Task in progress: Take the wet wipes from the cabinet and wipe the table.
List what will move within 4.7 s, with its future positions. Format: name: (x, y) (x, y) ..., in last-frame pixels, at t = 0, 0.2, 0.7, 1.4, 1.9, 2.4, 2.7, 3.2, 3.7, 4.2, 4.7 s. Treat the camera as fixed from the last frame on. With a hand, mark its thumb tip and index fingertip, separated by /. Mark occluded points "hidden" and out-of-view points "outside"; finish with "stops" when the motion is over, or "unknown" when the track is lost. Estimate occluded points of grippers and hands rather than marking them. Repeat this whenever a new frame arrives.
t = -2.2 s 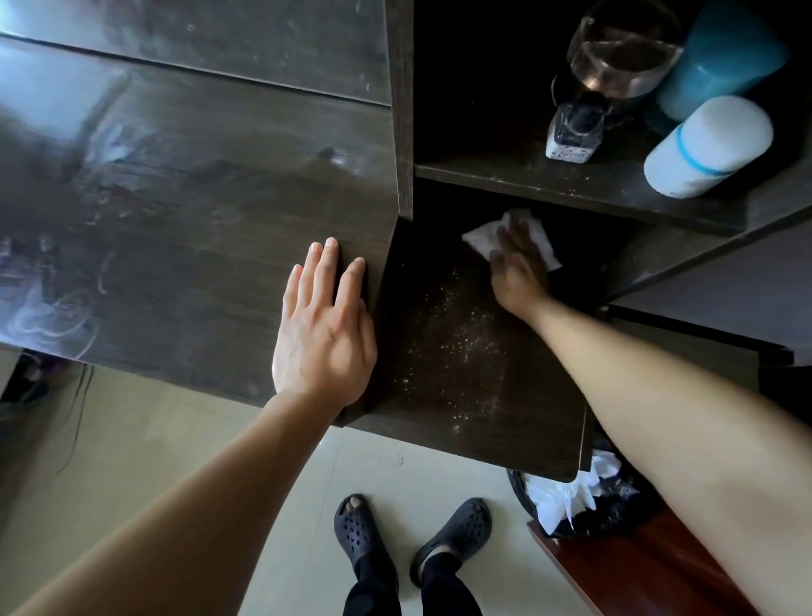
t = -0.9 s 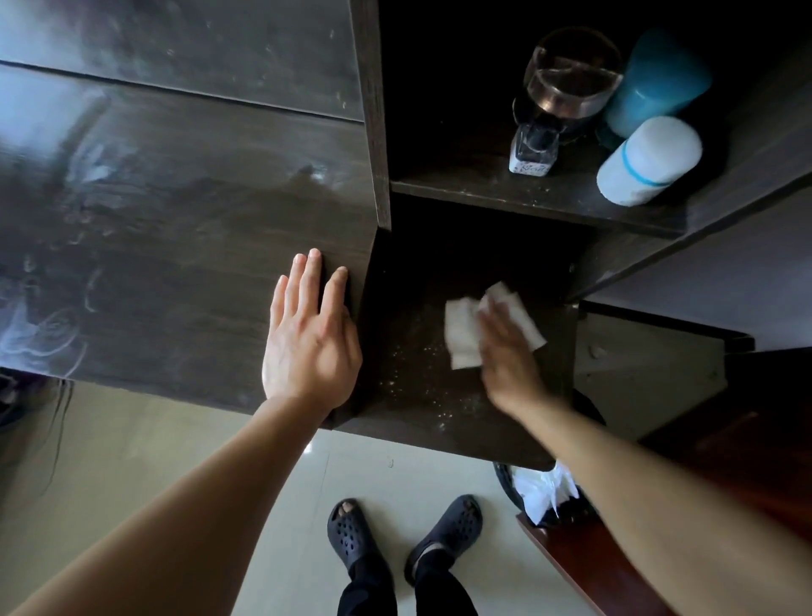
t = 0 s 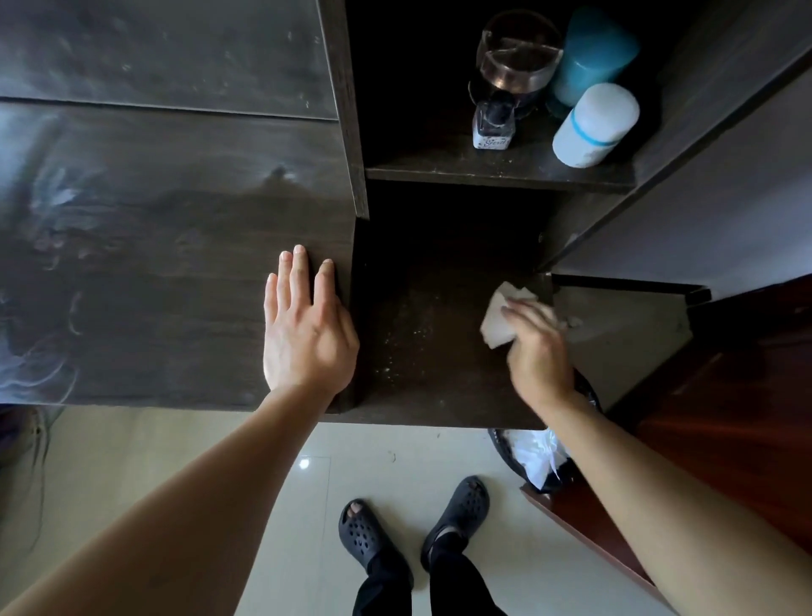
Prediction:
white wet wipe: (510, 315) (462, 358) (428, 377) (444, 270) (411, 259) (383, 345) (482, 374) (437, 391) (369, 409) (457, 415) (526, 386)
left hand: (332, 301)/(321, 266) (331, 301)/(321, 266) (331, 303)/(320, 264) (329, 302)/(319, 265) (276, 346)/(266, 307) (274, 348)/(263, 307) (278, 347)/(263, 307) (275, 350)/(269, 311) (191, 345)/(189, 304) (190, 347)/(189, 306) (371, 337)/(374, 307)
right hand: (526, 345)/(506, 315) (447, 388)/(444, 357) (437, 404)/(405, 381) (449, 307)/(430, 270) (410, 296)/(396, 263) (390, 385)/(368, 350) (483, 413)/(470, 382) (448, 433)/(429, 398) (318, 454)/(343, 409) (445, 462)/(446, 406) (517, 427)/(512, 379)

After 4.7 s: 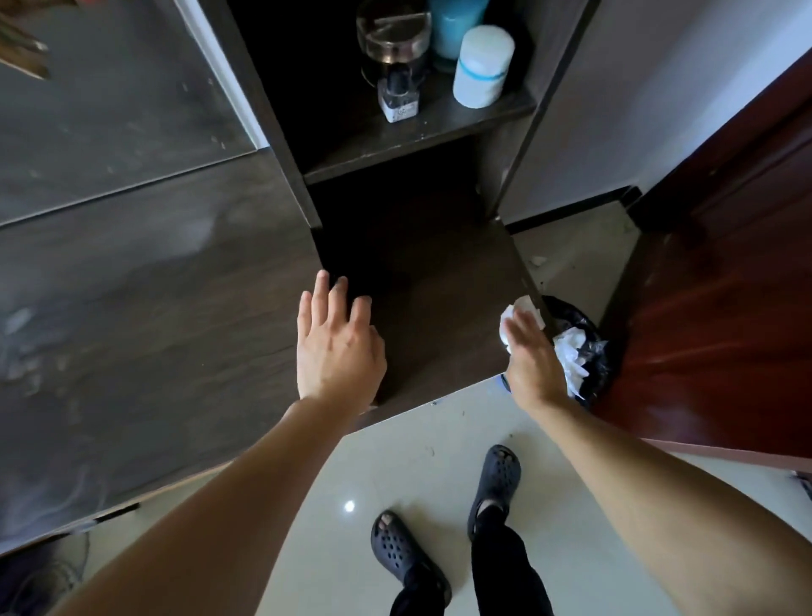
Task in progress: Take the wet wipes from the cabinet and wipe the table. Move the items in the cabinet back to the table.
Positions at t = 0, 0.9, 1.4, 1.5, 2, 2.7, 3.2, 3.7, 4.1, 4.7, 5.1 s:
white wet wipe: (520, 321) (527, 271) (616, 407) (615, 416) (565, 369) (580, 362) hidden hidden hidden hidden hidden
small square glass bottle with black cap: (398, 95) (398, 95) (398, 95) (398, 95) (398, 95) (398, 95) (398, 95) (398, 95) (404, 108) (321, 267) (62, 522)
white jar with blue stripe: (482, 67) (482, 67) (482, 67) (482, 67) (482, 67) (482, 67) (482, 67) (482, 67) (478, 77) (480, 200) (301, 329)
left hand: (368, 327)/(359, 301) (370, 312)/(357, 295) (398, 329)/(391, 317) (461, 320)/(451, 319) (529, 292)/(522, 275) (531, 302)/(525, 287) (465, 251)/(460, 243) (401, 103)/(390, 48) (404, 110)/(396, 72) (328, 287)/(312, 258) (83, 545)/(41, 537)
right hand: (528, 360)/(506, 321) (530, 265)/(530, 282) (621, 393)/(613, 415) (620, 398)/(614, 413) (565, 369)/(565, 370) (580, 360)/(579, 358) (572, 278)/(562, 274) (490, 101)/(502, 27) (457, 104)/(483, 34) (470, 242)/(466, 165) (296, 378)/(264, 299)

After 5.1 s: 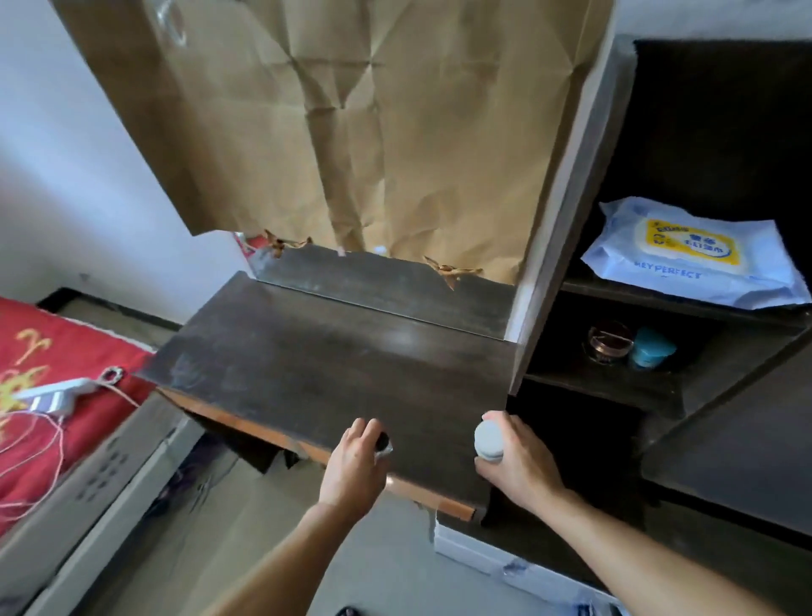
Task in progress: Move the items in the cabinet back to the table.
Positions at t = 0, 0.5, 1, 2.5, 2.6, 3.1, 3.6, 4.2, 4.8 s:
small square glass bottle with black cap: (382, 446) (208, 407) (204, 341) (247, 293) stops
white jar with blue stripe: (490, 441) (319, 394) (287, 336) (270, 296) stops
teal jar: (651, 348) (651, 348) (651, 348) (651, 348) (651, 348) (651, 348) (651, 348) (641, 347) (650, 383)
left hand: (382, 458)/(380, 445) (205, 412)/(204, 401) (201, 344)/(199, 337) (262, 301)/(263, 299) (273, 314)/(278, 313) (363, 402)/(378, 401) (510, 400)/(522, 398) (556, 388)/(561, 380) (599, 369)/(597, 335)
right hand: (478, 459)/(484, 419) (304, 409)/(317, 374) (271, 344)/(287, 320) (300, 335)/(316, 329) (312, 356)/(329, 349) (428, 481)/(449, 476) (576, 474)/(595, 470) (625, 364)/(646, 340) (632, 394)/(648, 364)

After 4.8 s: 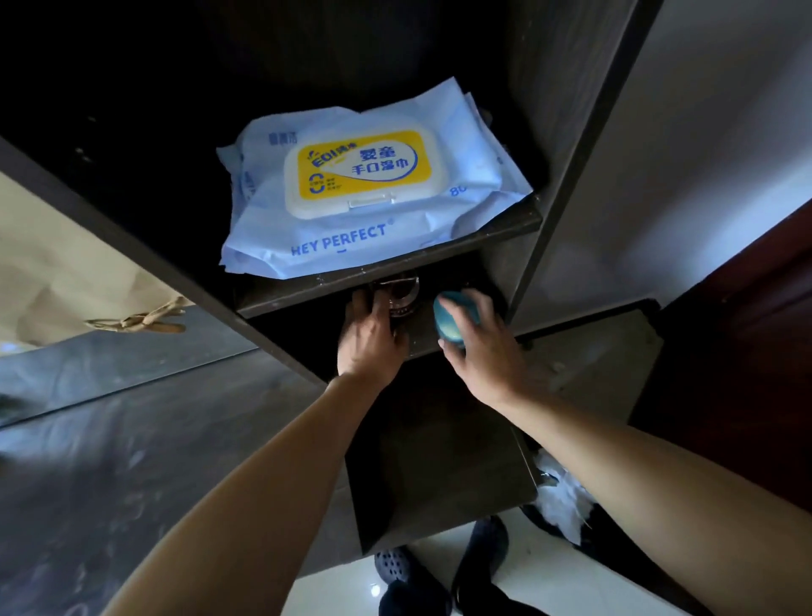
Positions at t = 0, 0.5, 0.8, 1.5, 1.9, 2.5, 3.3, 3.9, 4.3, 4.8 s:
clear round powder jar: (397, 297) (405, 311) (365, 405) outside outside outside outside stops
teal jar: (455, 318) (495, 371) (458, 410) (103, 544) (35, 499) (20, 438) (29, 435) stops
left hand: (401, 332)/(382, 291) (423, 329)/(402, 299) (382, 441)/(363, 387) outside outside outside outside outside (169, 542)/(183, 518) (336, 252)/(313, 162)
right hand: (443, 342)/(442, 301) (484, 396)/(483, 351) (452, 444)/(445, 393) (98, 587)/(83, 530) (27, 533)/(18, 484) (14, 466)/(9, 432) (25, 484)/(43, 461) outside (329, 560)/(351, 525) (435, 198)/(490, 134)

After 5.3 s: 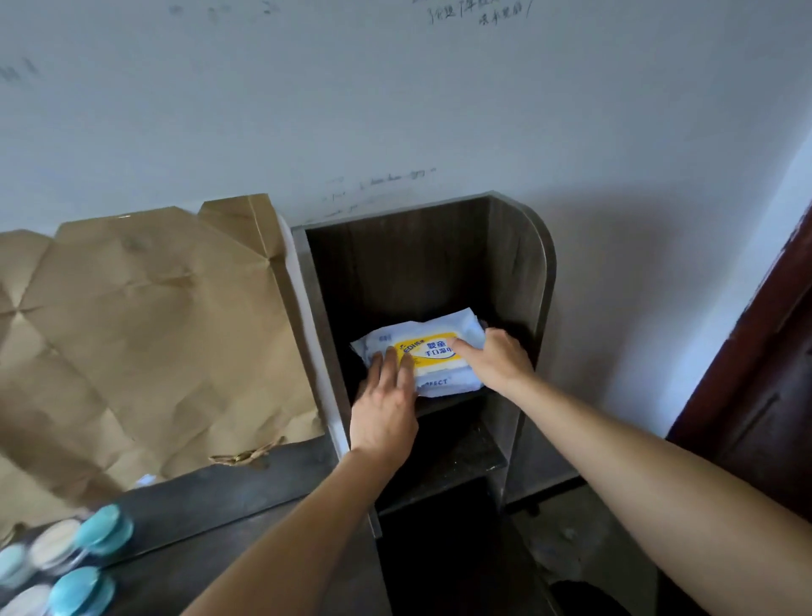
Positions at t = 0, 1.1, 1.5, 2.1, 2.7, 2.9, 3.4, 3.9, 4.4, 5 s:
blue pack of wet wipes: (426, 353) outside outside outside outside stops
left hand: (402, 420)/(401, 370) outside outside outside outside outside outside outside/(342, 580) (416, 378)/(405, 339) (422, 441)/(402, 381)
right hand: (445, 338)/(469, 348) (271, 566)/(288, 601) outside outside outside outside outside outside/(443, 588) (507, 430)/(510, 411) (439, 401)/(438, 363)

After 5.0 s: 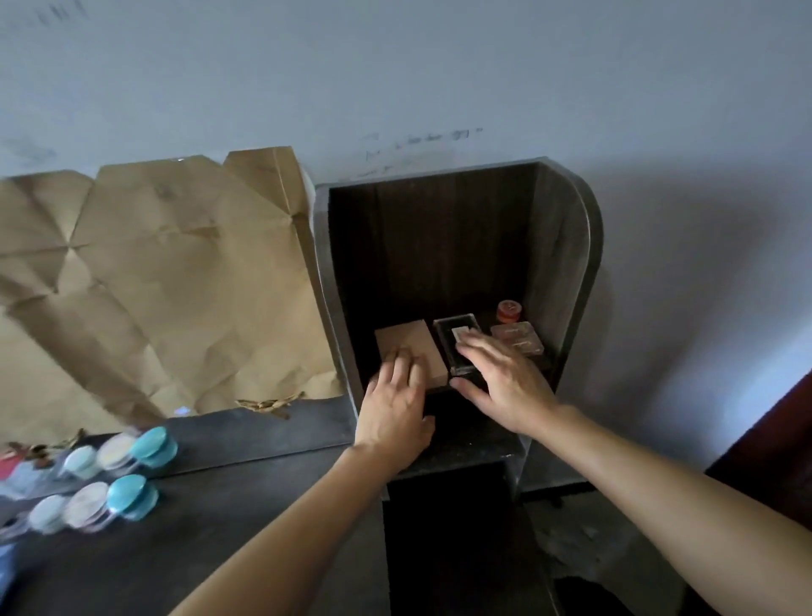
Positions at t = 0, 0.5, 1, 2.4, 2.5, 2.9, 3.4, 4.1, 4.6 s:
pink makeup palette: (411, 353) (406, 400) outside outside (1, 575) (24, 575) (26, 574) (26, 574) hidden
black compact with clear case: (461, 343) (475, 380) (330, 543) (98, 555) (97, 557) (103, 568) (101, 557) (101, 557) hidden
left hand: (430, 419)/(417, 356) (394, 449)/(408, 410) outside outside/(3, 595) outside/(11, 588) outside/(30, 595) outside/(34, 614) outside/(303, 608) (441, 385)/(451, 368)
right hand: (452, 382)/(458, 342) (497, 415)/(475, 376) (345, 598)/(318, 554) (81, 581)/(75, 552) (77, 591)/(72, 557) (77, 613)/(84, 564) (115, 602)/(135, 564) outside/(414, 599) (494, 381)/(504, 350)

